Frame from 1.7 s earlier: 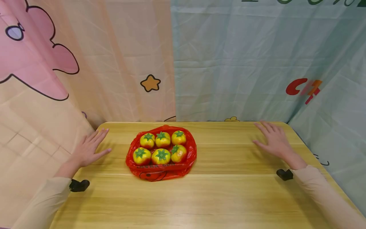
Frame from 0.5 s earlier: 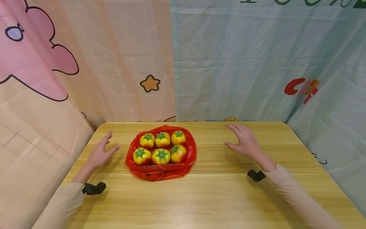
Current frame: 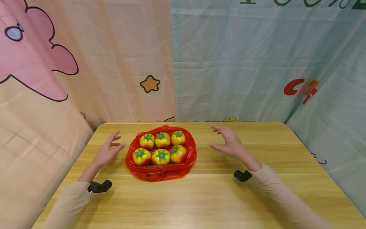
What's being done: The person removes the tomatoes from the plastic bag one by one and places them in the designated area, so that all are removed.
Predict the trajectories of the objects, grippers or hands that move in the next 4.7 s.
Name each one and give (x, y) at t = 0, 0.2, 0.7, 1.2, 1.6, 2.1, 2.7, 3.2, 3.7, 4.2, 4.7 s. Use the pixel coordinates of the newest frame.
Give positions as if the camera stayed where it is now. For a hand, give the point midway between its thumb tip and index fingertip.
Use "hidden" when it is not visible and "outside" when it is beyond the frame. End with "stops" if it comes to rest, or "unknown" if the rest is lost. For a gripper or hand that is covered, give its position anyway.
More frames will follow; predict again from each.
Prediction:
left hand: (119, 137) (122, 137) (128, 137) (131, 139) (133, 141) stops
right hand: (209, 137) (203, 139) (192, 143) (183, 147) (180, 149) (177, 152) stops

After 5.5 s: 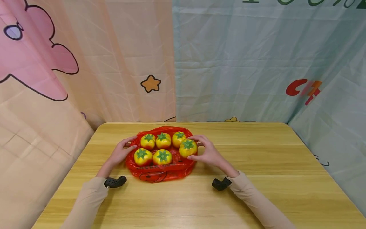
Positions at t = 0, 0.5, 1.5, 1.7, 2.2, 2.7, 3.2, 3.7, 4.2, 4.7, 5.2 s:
yellow-red tomato: (188, 149) (196, 145) (209, 141) stops
right hand: (187, 148) (195, 146) (210, 140) (210, 139) (209, 140) (208, 141) (207, 141) (207, 140) (210, 138) (209, 136) (202, 134)

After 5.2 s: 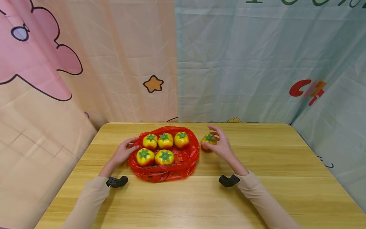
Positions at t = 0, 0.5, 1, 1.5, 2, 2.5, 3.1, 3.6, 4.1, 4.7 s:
right hand: (204, 135) (195, 136) (186, 135) (182, 135) (182, 137) (180, 138) (179, 140) stops

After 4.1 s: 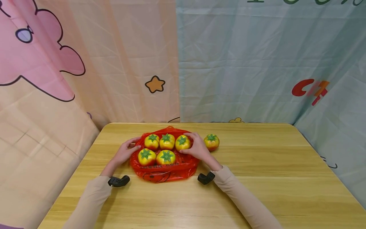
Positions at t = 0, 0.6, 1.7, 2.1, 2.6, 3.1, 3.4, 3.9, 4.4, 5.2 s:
yellow-red tomato: (183, 143) (185, 142) (201, 139) (210, 136) (220, 136) (230, 138) (230, 138) (229, 139) (228, 143) (229, 143)
right hand: (180, 143) (182, 142) (200, 138) (208, 136) (219, 135) (228, 137) (230, 138) (229, 139) (229, 141) (230, 141)

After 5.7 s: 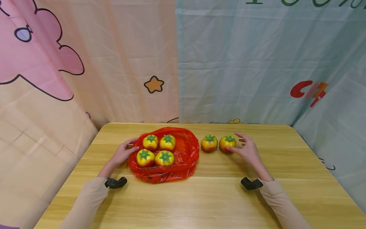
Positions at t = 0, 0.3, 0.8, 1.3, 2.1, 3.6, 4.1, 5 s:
right hand: (231, 141) (230, 141) (219, 140) (202, 143) (178, 148) (165, 155) (164, 157) (162, 159)

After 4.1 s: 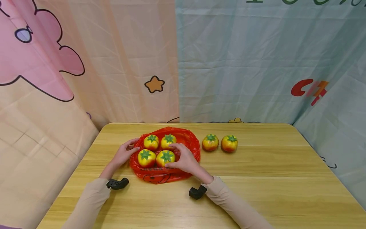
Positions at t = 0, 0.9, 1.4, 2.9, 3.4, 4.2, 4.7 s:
yellow-red tomato: (165, 158) (165, 159) (166, 159) (182, 151) (194, 151) (220, 147) (234, 143)
right hand: (165, 157) (163, 159) (164, 160) (181, 153) (195, 153) (220, 149) (234, 145)

